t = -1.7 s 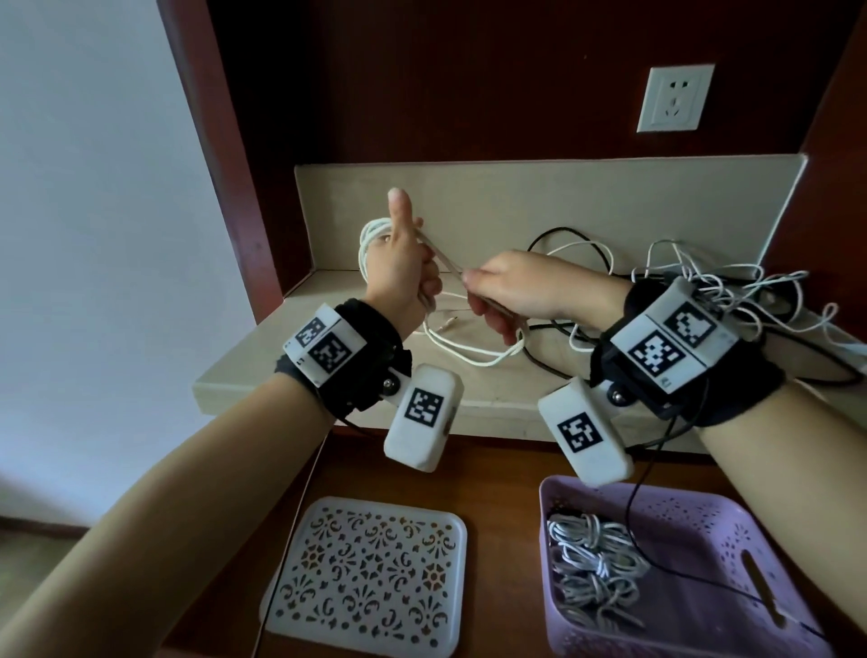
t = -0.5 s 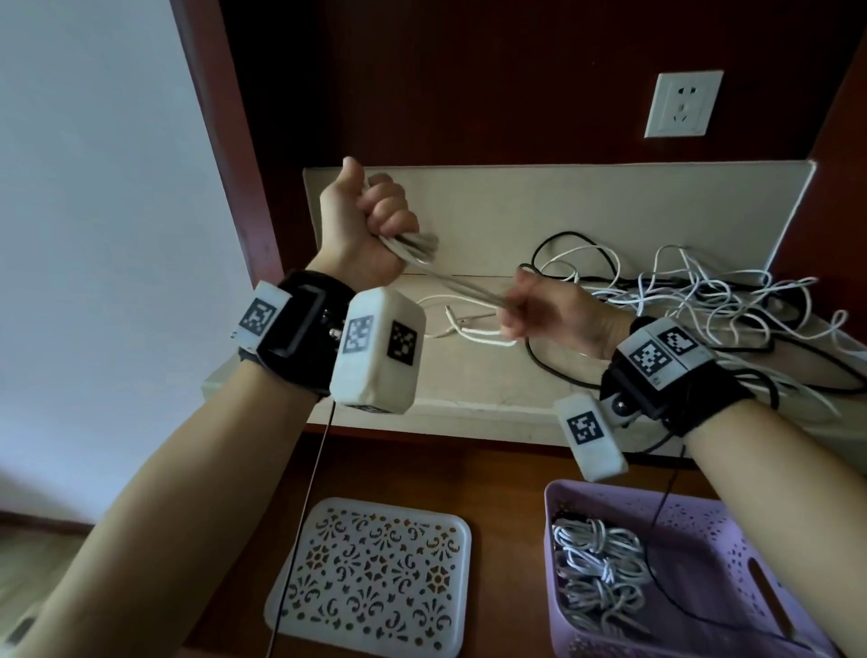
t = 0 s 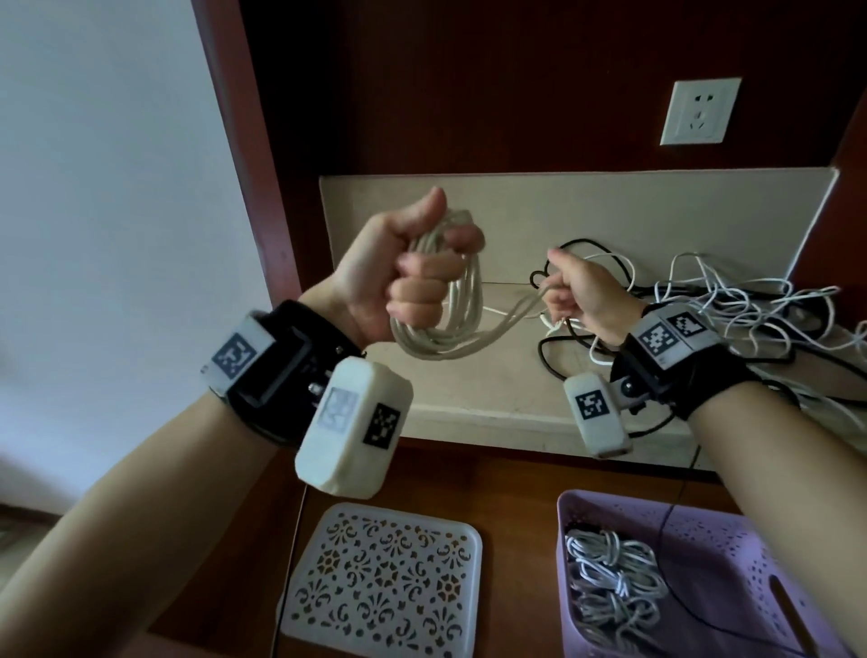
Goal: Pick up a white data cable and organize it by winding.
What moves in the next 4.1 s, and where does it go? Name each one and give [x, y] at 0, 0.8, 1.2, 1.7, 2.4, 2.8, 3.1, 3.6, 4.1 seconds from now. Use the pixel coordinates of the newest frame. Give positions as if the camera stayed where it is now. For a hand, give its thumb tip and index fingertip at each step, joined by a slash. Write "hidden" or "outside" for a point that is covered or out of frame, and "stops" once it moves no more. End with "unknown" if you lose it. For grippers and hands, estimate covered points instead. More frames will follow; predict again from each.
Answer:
off-white data cable: [458, 301] [440, 272] [394, 246] [406, 245] [399, 242] [429, 279] [477, 269] [537, 307] [503, 355]
left hand: [477, 211]/[479, 250] [494, 304]/[472, 323] [433, 227]/[446, 264] [440, 222]/[455, 260] [393, 202]/[404, 212] [405, 201]/[417, 236] [468, 216]/[479, 252] [510, 245]/[535, 280] [480, 309]/[502, 341]
right hand: [541, 246]/[560, 283] [493, 236]/[486, 241] [506, 251]/[496, 255] [515, 256]/[496, 273] [543, 276]/[531, 310] [523, 294]/[503, 290] [469, 277]/[473, 274] [544, 294]/[544, 318] [518, 340]/[518, 370]

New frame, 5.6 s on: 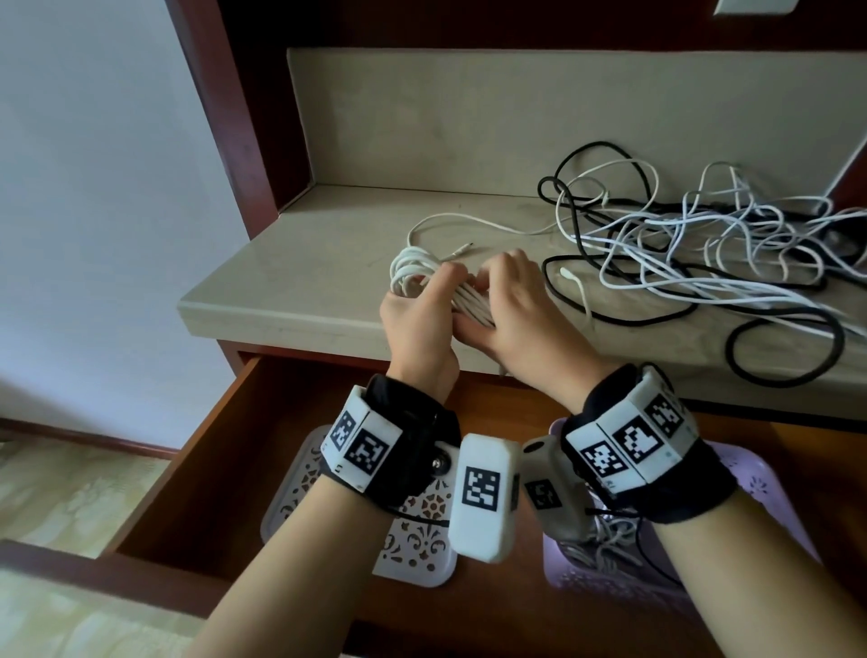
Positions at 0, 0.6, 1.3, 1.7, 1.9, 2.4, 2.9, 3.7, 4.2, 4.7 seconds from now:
off-white data cable: [458, 293] [478, 292] [525, 268] [541, 276] [546, 255] [500, 199] [469, 206] [513, 249] [473, 155] [535, 203]
left hand: [465, 274]/[451, 283] [477, 275]/[491, 259] [559, 309]/[525, 287] [558, 329]/[528, 321] [540, 313]/[523, 312] [496, 267]/[482, 263] [450, 258]/[434, 261] [497, 241]/[483, 233] [430, 175]/[421, 166] [503, 234]/[491, 218]
right hand: [445, 314]/[474, 281] [461, 316]/[500, 289] [584, 270]/[577, 262] [590, 237]/[563, 253] [568, 268]/[522, 198] [574, 219]/[561, 241] [558, 146]/[549, 170] [561, 91]/[545, 103] [508, 243]/[509, 247] [528, 175]/[521, 188]

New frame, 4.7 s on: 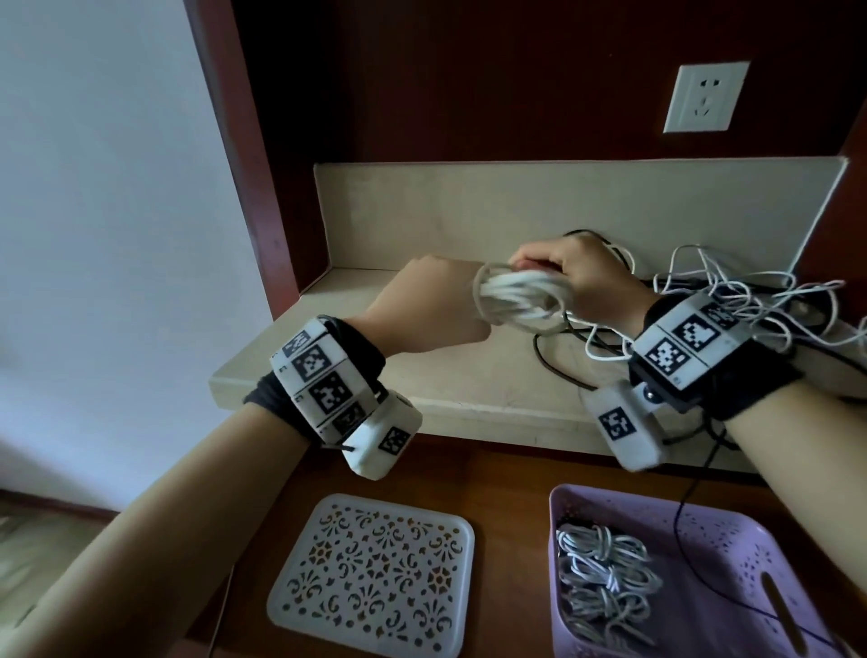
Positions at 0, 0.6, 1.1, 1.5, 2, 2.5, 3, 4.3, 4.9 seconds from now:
off-white data cable: [515, 294] [461, 243] [458, 317] [516, 326] [504, 244] [484, 297] [489, 350] [489, 384] [489, 389]
left hand: [490, 320]/[479, 307] [461, 291]/[448, 292] [447, 334]/[427, 327] [489, 346]/[483, 334] [512, 267]/[502, 298] [487, 282]/[497, 319] [491, 323]/[484, 361] [482, 364]/[479, 368] [473, 362]/[480, 351]
right hand: [508, 272]/[502, 284] [487, 295]/[477, 316] [497, 302]/[503, 321] [504, 283]/[504, 283] [507, 277]/[510, 303] [506, 309]/[498, 304] [507, 339]/[504, 337] [502, 365]/[505, 364] [496, 369]/[497, 374]

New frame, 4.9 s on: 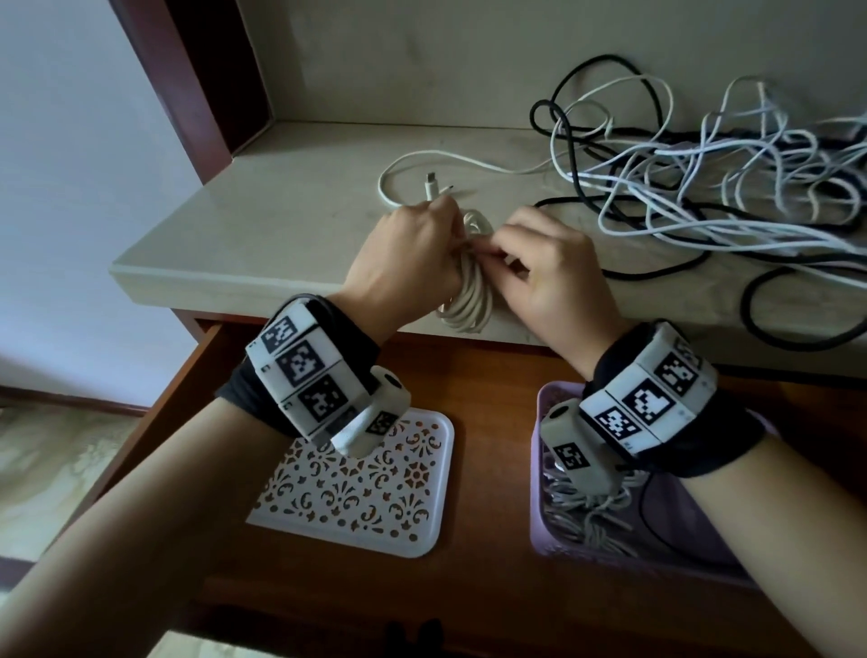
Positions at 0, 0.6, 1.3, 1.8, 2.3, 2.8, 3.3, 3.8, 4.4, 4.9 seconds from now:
off-white data cable: [471, 275] [462, 267] [473, 272] [469, 275] [470, 273] [474, 269] [478, 272] [466, 223] [524, 218] [630, 356]
left hand: [451, 238]/[461, 224] [443, 228]/[454, 248] [452, 230]/[456, 241] [456, 233]/[456, 241] [449, 240]/[452, 242] [448, 250]/[452, 254] [503, 227]/[445, 225] [439, 216]/[473, 233] [508, 166]/[544, 227] [604, 300]/[614, 373]
right hand: [482, 248]/[483, 255] [475, 234]/[473, 234] [468, 245]/[458, 235] [470, 253]/[469, 242] [473, 239]/[469, 246] [505, 246]/[487, 196] [545, 254]/[522, 236] [526, 248]/[536, 208] [602, 160]/[594, 185] [696, 319]/[689, 354]

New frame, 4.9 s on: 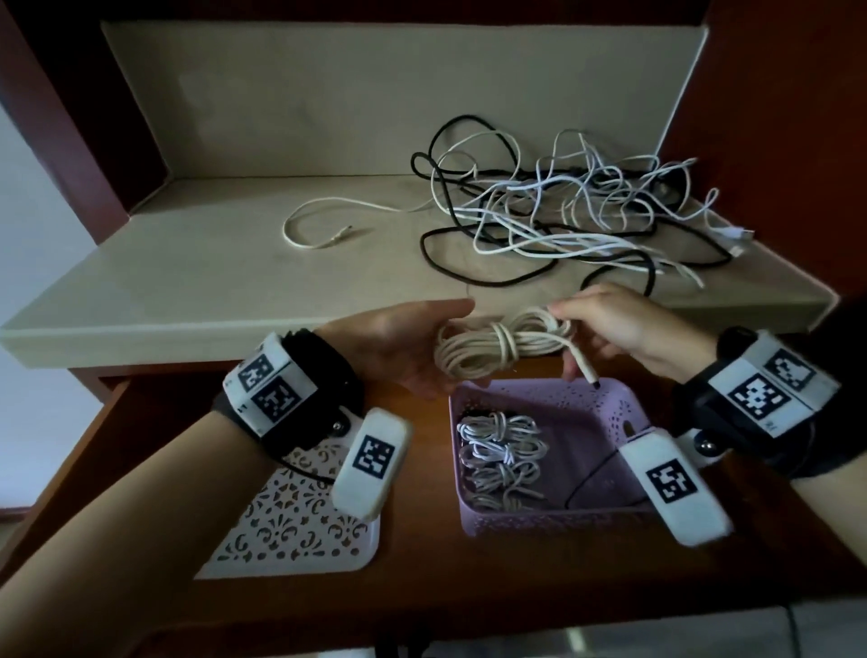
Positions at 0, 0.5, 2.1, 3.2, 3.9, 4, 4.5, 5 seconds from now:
off-white data cable: [504, 345] [515, 397] [514, 478] [511, 482] [511, 482] [511, 482] [511, 482] hidden
white data cable: hidden hidden hidden hidden hidden hidden [602, 116] outside
left hand: [475, 303]/[489, 357] [503, 395]/[503, 410] [497, 484]/[475, 446] [478, 197]/[476, 209] [556, 83]/[552, 91] [576, 96]/[556, 114] [569, 115]/[570, 119] outside
right hand: [544, 309]/[544, 336] [544, 366]/[550, 397] [548, 445]/[532, 469] [543, 228]/[542, 241] [669, 123]/[670, 145] [671, 142]/[673, 162] [650, 139]/[645, 141] outside

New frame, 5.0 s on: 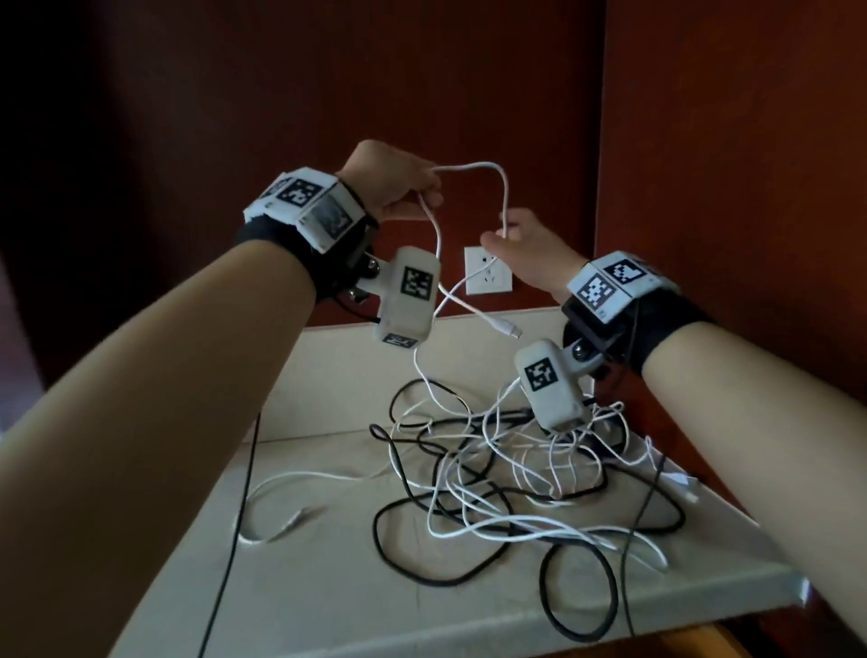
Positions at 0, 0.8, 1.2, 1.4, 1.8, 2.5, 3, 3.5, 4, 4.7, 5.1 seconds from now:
white data cable: [488, 165] [208, 217] [216, 237] [232, 243] [224, 247] [173, 306] [95, 214] [123, 332] [114, 296] [165, 325] [183, 337]
left hand: [432, 179]/[438, 178] [18, 198]/[21, 188] [195, 210]/[228, 250] [219, 241]/[240, 266] [131, 220]/[154, 253] [145, 163]/[153, 208] [33, 210]/[33, 221] [109, 209]/[108, 229] [65, 212]/[108, 230] [159, 277]/[200, 307] [215, 244]/[220, 250]
right hand: [481, 232]/[494, 219] [355, 267]/[366, 286] [244, 218]/[244, 247] [257, 231]/[257, 260] [306, 258]/[315, 294] [262, 197]/[234, 215] [297, 273]/[297, 303] [216, 200]/[200, 226] [117, 332]/[138, 373] [246, 255]/[234, 290] [200, 299]/[202, 343]

